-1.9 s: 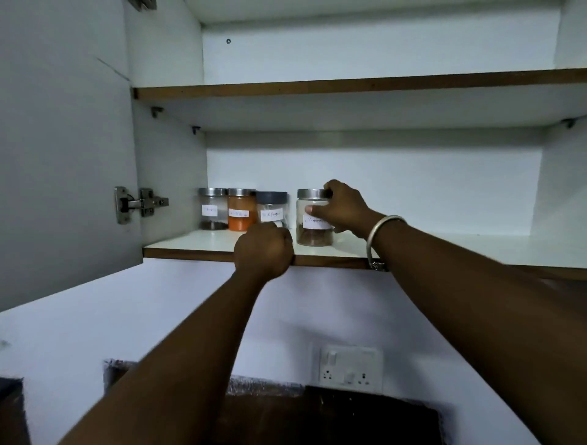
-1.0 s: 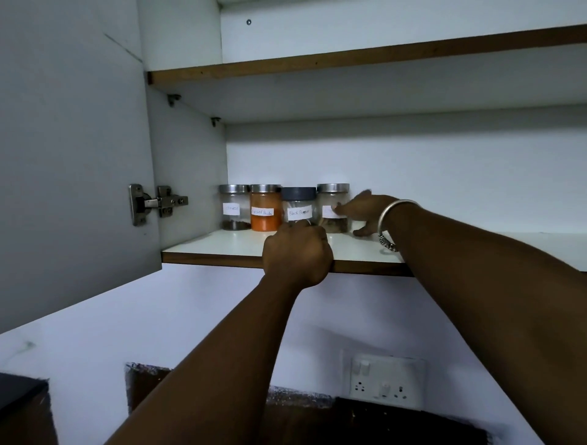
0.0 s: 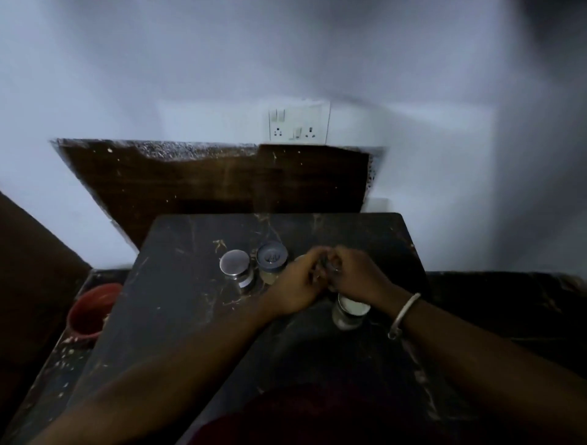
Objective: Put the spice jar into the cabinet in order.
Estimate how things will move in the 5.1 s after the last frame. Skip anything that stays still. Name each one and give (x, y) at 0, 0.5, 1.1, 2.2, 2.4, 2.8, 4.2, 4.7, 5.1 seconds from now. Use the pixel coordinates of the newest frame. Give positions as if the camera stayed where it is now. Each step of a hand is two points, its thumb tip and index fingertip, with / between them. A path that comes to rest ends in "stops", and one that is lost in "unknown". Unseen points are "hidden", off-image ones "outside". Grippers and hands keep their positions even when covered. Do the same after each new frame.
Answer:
steel-lidded fennel jar: (349, 312) (342, 308) (329, 191) (323, 174) (322, 173) (322, 166) outside outside outside
left hand: (320, 281)/(331, 253) (316, 305)/(322, 283) (304, 154)/(306, 123) (299, 135)/(315, 120) (297, 133)/(315, 119) (299, 129)/(316, 114) outside outside outside
right hand: (318, 269)/(326, 262) (330, 301)/(341, 271) (365, 133)/(343, 128) (366, 114)/(331, 108) (364, 114)/(332, 107) (364, 104)/(331, 100) outside outside outside

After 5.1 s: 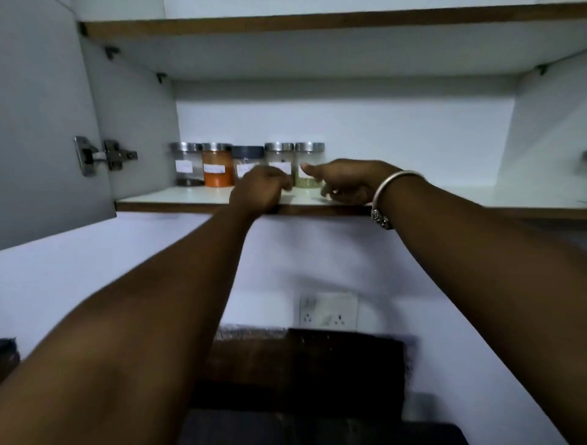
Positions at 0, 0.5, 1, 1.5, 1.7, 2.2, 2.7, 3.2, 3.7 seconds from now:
left hand: (288, 183)/(294, 190) (315, 403)/(328, 394) outside outside (343, 424)/(347, 387) (341, 383)/(348, 343) (346, 384)/(346, 335) (346, 382)/(356, 341) (347, 372)/(354, 332)
right hand: (301, 163)/(311, 183) (314, 389)/(323, 398) outside outside (359, 412)/(357, 382) (419, 384)/(392, 349) (426, 392)/(398, 348) (422, 389)/(404, 352) (419, 380)/(399, 339)

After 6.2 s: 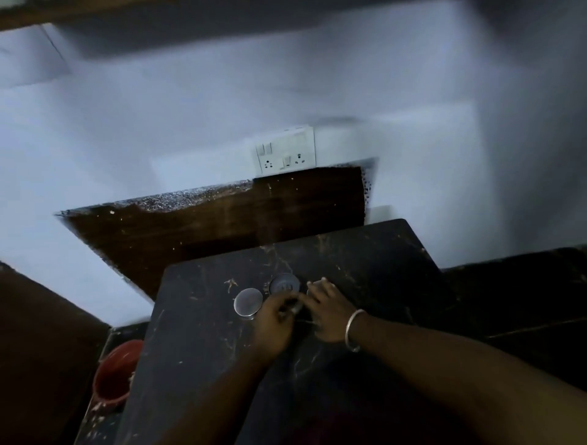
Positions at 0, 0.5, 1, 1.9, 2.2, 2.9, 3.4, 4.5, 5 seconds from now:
steel-lidded cinnamon jar: (314, 298) (329, 327) (307, 233) (325, 216) (325, 213) (322, 160) outside outside hidden
left hand: (291, 305)/(297, 292) (302, 326)/(309, 309) (269, 194)/(287, 181) (290, 163)/(312, 148) (291, 164)/(312, 156) (294, 95)/(307, 96) outside outside unknown
right hand: (316, 329)/(299, 290) (322, 325)/(316, 307) (307, 181)/(302, 174) (353, 159)/(332, 127) (355, 154)/(332, 126) (325, 96)/(325, 67) outside outside unknown

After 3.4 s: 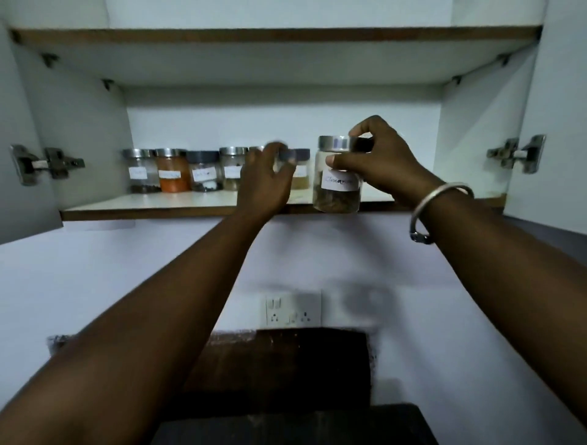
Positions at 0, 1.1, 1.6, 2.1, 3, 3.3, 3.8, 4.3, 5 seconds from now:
steel-lidded cinnamon jar: (338, 174) (328, 168) hidden hidden hidden (325, 171) stops
gray-lidded coriander powder jar: outside outside outside outside outside outside (326, 443) (325, 431) (332, 368)
left hand: (290, 158)/(289, 151) (279, 189)/(276, 192) unknown
right hand: (328, 158)/(349, 140) (312, 159)/(338, 133) unknown

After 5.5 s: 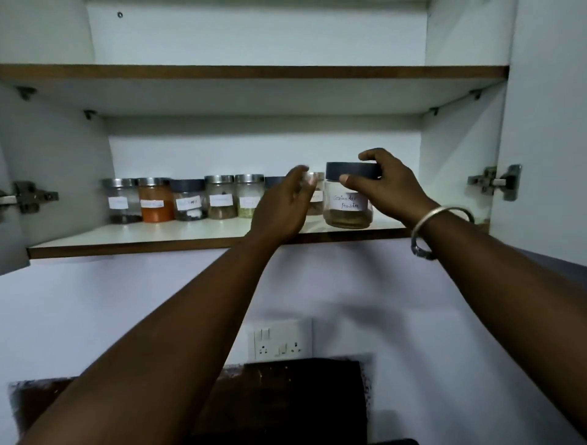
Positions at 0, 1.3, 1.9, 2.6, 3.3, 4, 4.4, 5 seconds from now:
steel-lidded black pepper jar: outside outside outside outside outside outside outside (390, 215)
left hand: (312, 178)/(311, 172) (303, 211)/(304, 221) outside outside outside/(259, 407) (280, 433)/(298, 406) (290, 420)/(303, 376) (342, 195)/(340, 183)
right hand: (342, 177)/(356, 162) (314, 184)/(320, 197) outside/(214, 443) outside (308, 436)/(297, 418) (346, 414)/(322, 396) (353, 403)/(335, 381) (371, 188)/(397, 166)

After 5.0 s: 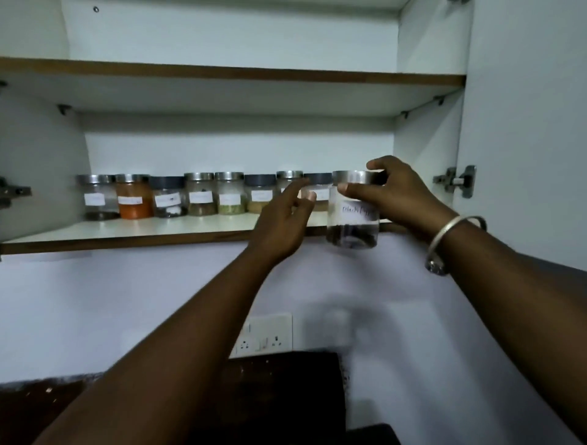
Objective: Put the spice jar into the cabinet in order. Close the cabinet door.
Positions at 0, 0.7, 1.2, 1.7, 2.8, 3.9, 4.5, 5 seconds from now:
steel-lidded black pepper jar: (354, 209) (345, 190) (344, 189) stops
wooden cabinet door with white inner face: outside outside outside outside outside (92, 54) (97, 64) (92, 58)
left hand: (313, 191)/(312, 180) (291, 212)/(287, 216) (291, 214)/(289, 218) (278, 211)/(280, 214) unknown
right hand: (338, 184)/(363, 165) (333, 179)/(354, 174) (336, 172)/(367, 165) (283, 195)/(301, 205) unknown

